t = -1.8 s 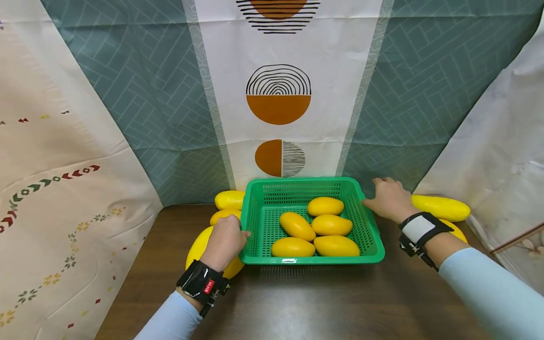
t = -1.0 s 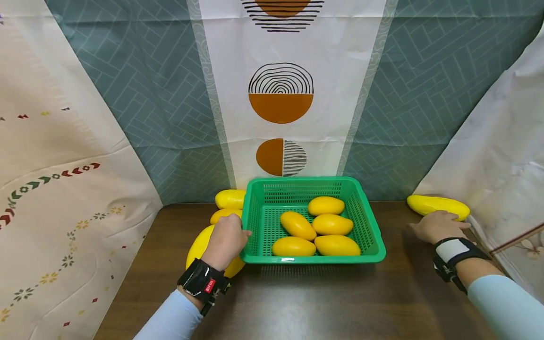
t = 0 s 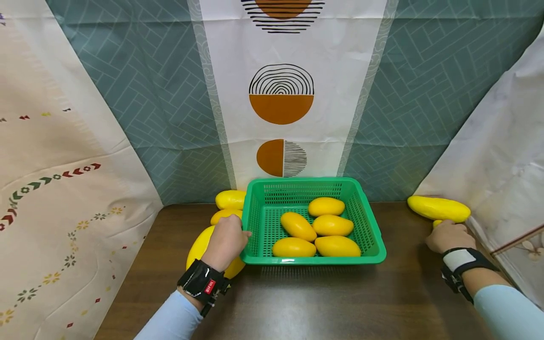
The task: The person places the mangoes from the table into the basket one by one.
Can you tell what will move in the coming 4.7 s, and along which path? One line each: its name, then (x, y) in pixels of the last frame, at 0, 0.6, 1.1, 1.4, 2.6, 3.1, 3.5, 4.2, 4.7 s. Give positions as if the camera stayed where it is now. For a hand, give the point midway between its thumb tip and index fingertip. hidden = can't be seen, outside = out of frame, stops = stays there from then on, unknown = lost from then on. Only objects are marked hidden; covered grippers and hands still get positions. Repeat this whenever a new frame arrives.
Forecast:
small orange-yellow mango: (439, 225) (426, 225) (406, 210) (390, 193) (299, 196) (292, 201) (288, 200) (288, 205) (296, 207)
right hand: (441, 232) (428, 234) (409, 217) (391, 197) (299, 197) (291, 202) (287, 202) (288, 205) (303, 195)

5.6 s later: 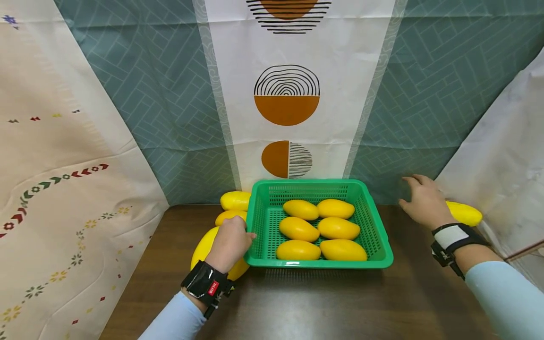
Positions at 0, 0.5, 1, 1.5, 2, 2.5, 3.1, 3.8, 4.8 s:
large long yellow mango: (461, 212) (461, 212) (442, 207) (439, 208) (435, 211) (416, 200) (377, 182) (329, 190) (326, 194)
right hand: (402, 190) (438, 202) (442, 208) (444, 215) (439, 217) (416, 205) (377, 185) (330, 192) (327, 196)

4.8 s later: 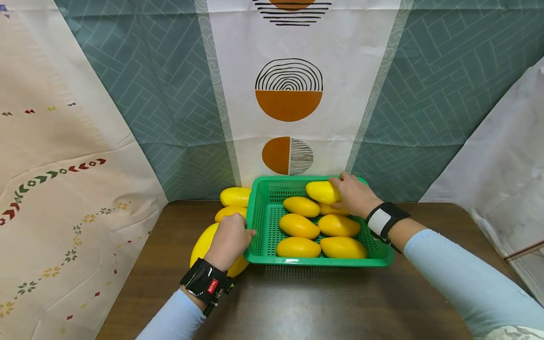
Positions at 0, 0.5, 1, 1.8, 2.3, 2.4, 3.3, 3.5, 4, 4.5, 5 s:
large long yellow mango: (202, 245) (202, 245) (202, 245) (202, 245) (202, 245) (202, 245) (213, 253) (212, 251) (213, 251) (216, 219) (264, 198)
left hand: (249, 234) (249, 234) (250, 233) (250, 235) (246, 232) (239, 223) (211, 244) (210, 245) (209, 245) (210, 214) (254, 192)
right hand: (328, 193) (330, 193) (341, 187) (376, 213) stops

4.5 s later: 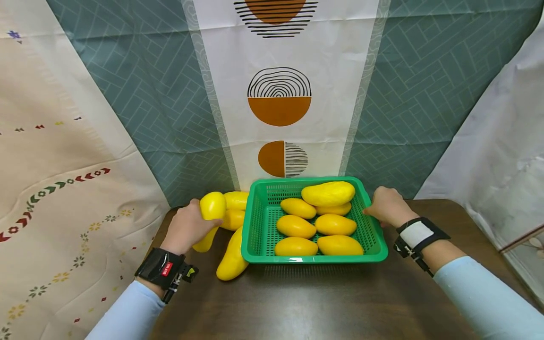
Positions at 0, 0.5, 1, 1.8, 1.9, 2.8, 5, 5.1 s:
large long yellow mango: (210, 217) (252, 195) (279, 197) (284, 204) (283, 204) (275, 209) stops
left hand: (209, 217) (249, 194) (273, 197) (278, 203) (278, 202) (272, 201) (238, 250) (237, 251)

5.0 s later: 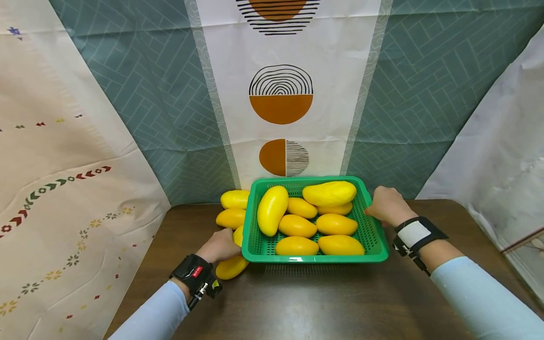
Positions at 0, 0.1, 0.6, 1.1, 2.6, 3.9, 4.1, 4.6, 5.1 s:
large long yellow mango: (235, 259) (234, 259) (225, 253) (212, 217) (289, 235) (283, 230) stops
left hand: (239, 249) (238, 249) (229, 247) (212, 213) (289, 233) (248, 201) (234, 202) (233, 217) (235, 221)

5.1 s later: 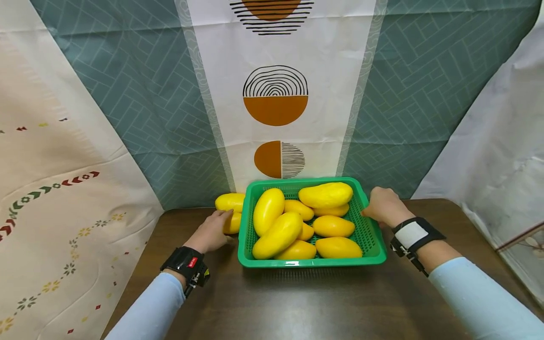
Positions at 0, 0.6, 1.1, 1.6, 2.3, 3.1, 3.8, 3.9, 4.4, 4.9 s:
small orange-yellow mango: (233, 223) (226, 230) (219, 235) (216, 214) (294, 196) (347, 224) (356, 234) (356, 233) (348, 230) (348, 230)
left hand: (230, 226) (221, 234) (212, 237) (211, 217) (286, 197) (336, 225) (345, 234) (345, 234) (343, 222) (269, 184)

